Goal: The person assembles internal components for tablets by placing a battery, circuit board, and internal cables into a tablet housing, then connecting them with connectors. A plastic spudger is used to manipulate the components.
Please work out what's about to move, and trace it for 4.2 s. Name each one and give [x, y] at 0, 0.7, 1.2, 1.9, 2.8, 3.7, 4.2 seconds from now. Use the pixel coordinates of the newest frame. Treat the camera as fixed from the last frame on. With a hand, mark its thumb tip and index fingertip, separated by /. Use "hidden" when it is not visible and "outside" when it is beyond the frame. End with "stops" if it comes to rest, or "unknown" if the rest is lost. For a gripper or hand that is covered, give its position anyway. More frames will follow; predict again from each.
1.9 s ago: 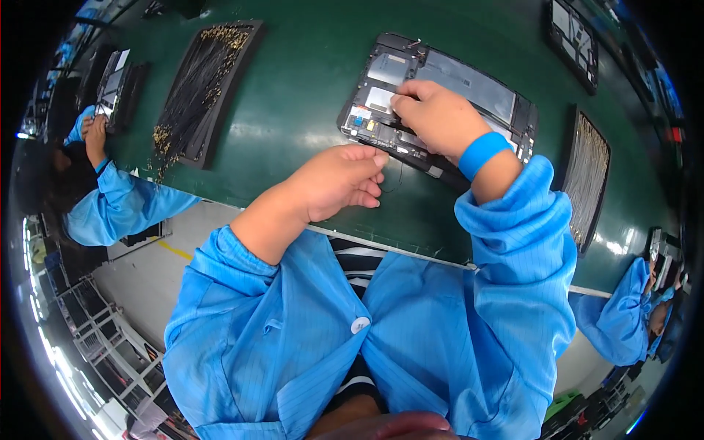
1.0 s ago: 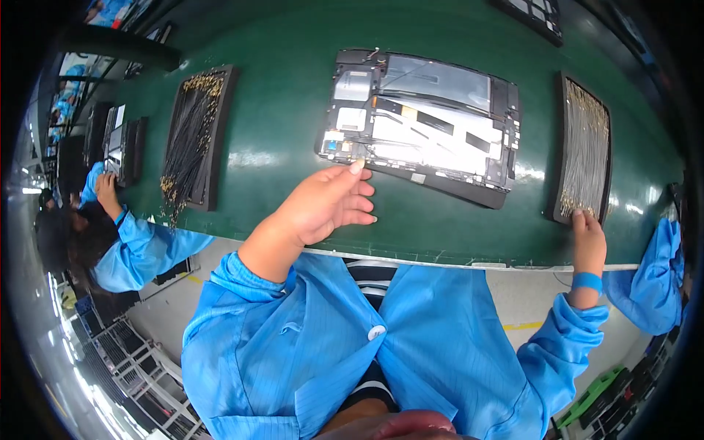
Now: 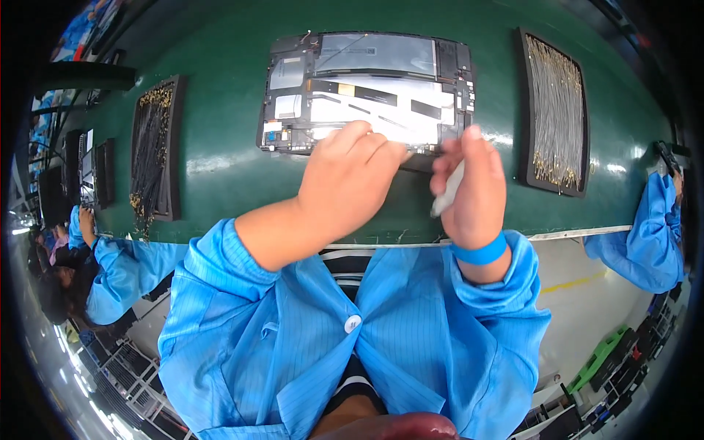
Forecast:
open tablet housing on foam pad: [367, 97] [367, 97] [380, 99] [284, 29] outside hidden hidden
open tablet housing on foam pad: outside outside outside outside outside [349, 109] [349, 109]
white wrapped spudger: [449, 187] [448, 144] [480, 150] hidden hidden hidden hidden
left hand: [389, 167]/[394, 153] [388, 159]/[393, 148] [288, 90]/[281, 77] [268, 64]/[280, 73] outside [175, 119]/[169, 122] [161, 139]/[161, 142]
right hand: [467, 134]/[447, 140] [475, 131]/[466, 115] [493, 100]/[485, 97] [398, 143]/[404, 132] [501, 218]/[512, 199] [435, 223]/[439, 208] [369, 198]/[374, 184]

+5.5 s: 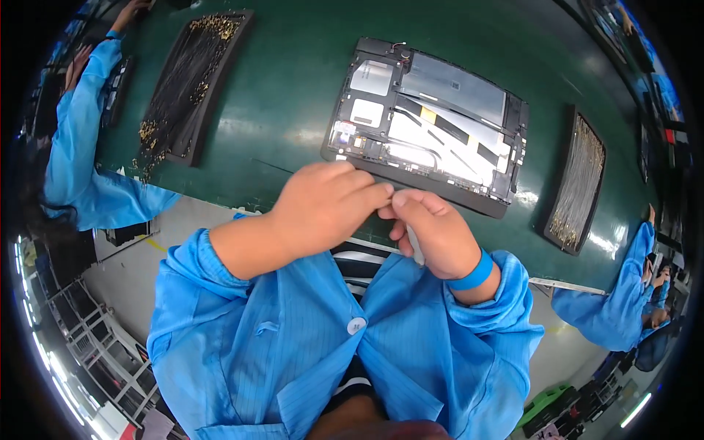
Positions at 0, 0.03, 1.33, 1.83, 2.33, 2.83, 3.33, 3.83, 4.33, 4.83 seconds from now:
white wrapped spudger: [415, 242] [416, 243] [418, 167] [434, 147] [433, 152] hidden hidden hidden [462, 256] [508, 204]
thin black antenna cable: [288, 170] [287, 171] [300, 146] [335, 153] [387, 206] [386, 148] [384, 91] stops
thin gray antenna cable: hidden hidden hidden hidden hidden hidden hidden hidden [428, 238] [407, 172]
left hand: [365, 206]/[383, 189] [367, 207]/[384, 190] [371, 174]/[383, 162] [314, 137]/[326, 152] [378, 185]/[378, 198] [360, 166]/[361, 183] [334, 151]/[362, 181] [408, 246]/[439, 226] [409, 240]/[425, 226] [435, 186]/[443, 178]
right hand: [400, 197]/[383, 202] [401, 199]/[384, 203] [406, 142]/[403, 137] [467, 115]/[451, 105] [463, 117]/[450, 107] [382, 117]/[381, 116] [568, 231]/[562, 234] [482, 246]/[475, 244] [440, 250]/[427, 256] [552, 185]/[534, 168]

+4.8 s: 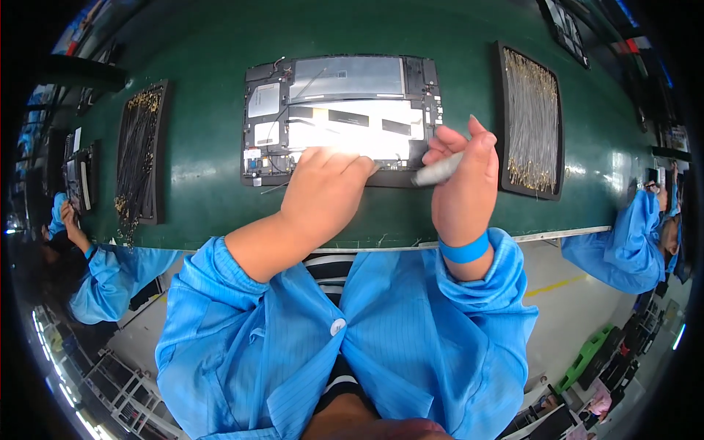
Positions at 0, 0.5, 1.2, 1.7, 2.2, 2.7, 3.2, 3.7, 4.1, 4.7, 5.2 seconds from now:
white wrapped spudger: [440, 169] [420, 158] [404, 158] [393, 159] [423, 162] stops
thin gray antenna cable: [330, 173] hidden hidden hidden [376, 168] stops
left hand: [363, 177]/[367, 166] [358, 176]/[367, 167] [348, 175]/[352, 169] [351, 172]/[358, 165] [360, 177]/[364, 167] stops
right hand: [479, 133]/[461, 123] [436, 145]/[430, 133] [369, 148]/[374, 147] [415, 136]/[410, 129] [454, 147]/[444, 132] [456, 150]/[444, 128] [446, 146]/[445, 128] [448, 145]/[443, 128] [445, 146]/[441, 129] [454, 145]/[435, 139] [453, 146]/[444, 130]

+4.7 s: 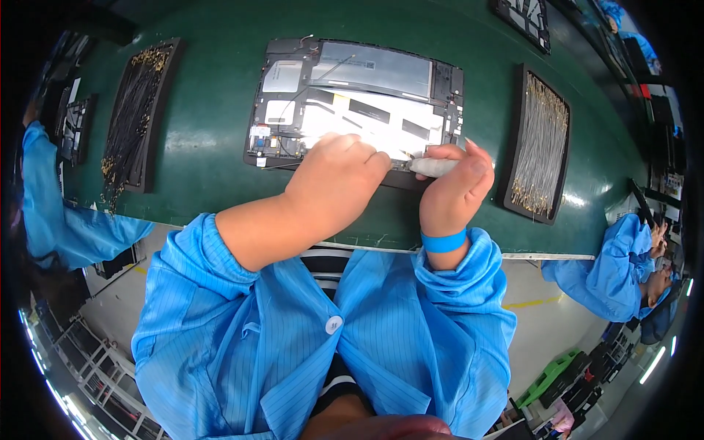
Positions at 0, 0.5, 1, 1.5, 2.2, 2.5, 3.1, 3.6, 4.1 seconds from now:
open tablet housing on foam pad: [355, 109] [355, 109] [355, 109] [355, 109] [344, 95] outside outside stops
open tablet housing on foam pad: [523, 20] [523, 20] [523, 20] [523, 20] [523, 20] [523, 20] [523, 20] outside [353, 29]
white wrapped spudger: [436, 167] [437, 167] [435, 168] [427, 171] [439, 208] [382, 55] [436, 31] [442, 13] [318, 183]
left hand: [369, 175]/[375, 167] [368, 175]/[375, 167] [368, 175]/[375, 167] [364, 175]/[371, 167] [235, 100]/[227, 84] [208, 77]/[200, 65] [231, 88]/[226, 78] [233, 92]/[226, 81] [262, 84]/[281, 78]
right hand: [473, 159]/[454, 149] [471, 160]/[463, 142] [469, 161]/[457, 142] [404, 148]/[409, 136] [429, 146]/[410, 170] outside/[370, 20] [458, 1]/[445, 7] outside [286, 183]/[286, 182]

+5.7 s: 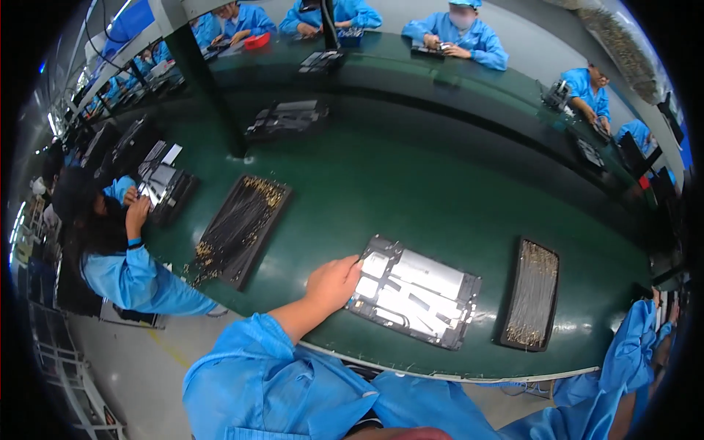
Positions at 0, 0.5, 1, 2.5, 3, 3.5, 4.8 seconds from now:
white wrapped spudger: hidden [651, 315] [624, 323] [395, 358] stops
left hand: [357, 265]/[354, 258] [356, 264]/[351, 259] [347, 255]/[343, 248] [208, 246]/[207, 246] [198, 251]/[200, 253] [258, 247]/[248, 231] [240, 209]/[238, 214]

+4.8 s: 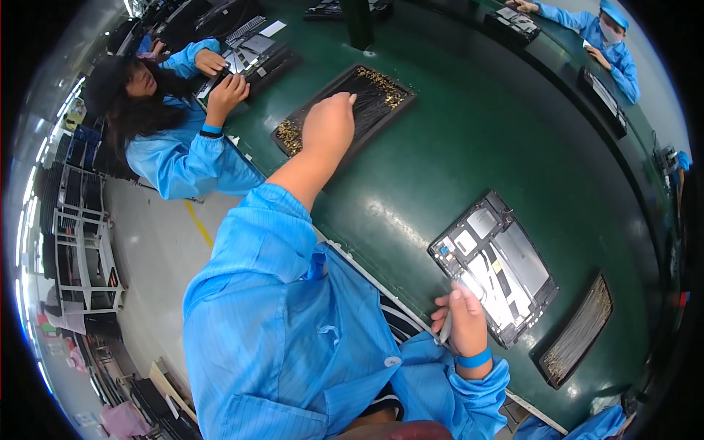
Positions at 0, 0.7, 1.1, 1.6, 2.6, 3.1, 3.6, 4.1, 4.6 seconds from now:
white wrapped spudger: [447, 328] [458, 346] [451, 353] [490, 327] [482, 301] [477, 289] stops
thin black antenna cable: hidden [375, 233] [394, 254] [398, 244] [413, 243] [394, 231] [426, 243] [421, 308] [431, 300]
left hand: [352, 101]/[346, 106] [424, 285]/[437, 276] [430, 311]/[451, 306] [439, 282]/[453, 279] [440, 283]/[452, 278] [434, 271]/[443, 263] [427, 236]/[422, 243] [415, 301]/[414, 298] [428, 287]/[427, 286]
right hand: [455, 293]/[448, 284] [462, 308]/[456, 306] [450, 320]/[444, 321] [521, 308]/[511, 295] [465, 284]/[473, 280] [495, 280]/[493, 272] [494, 283]/[483, 277] [500, 285]/[486, 278] [507, 268]/[510, 255]

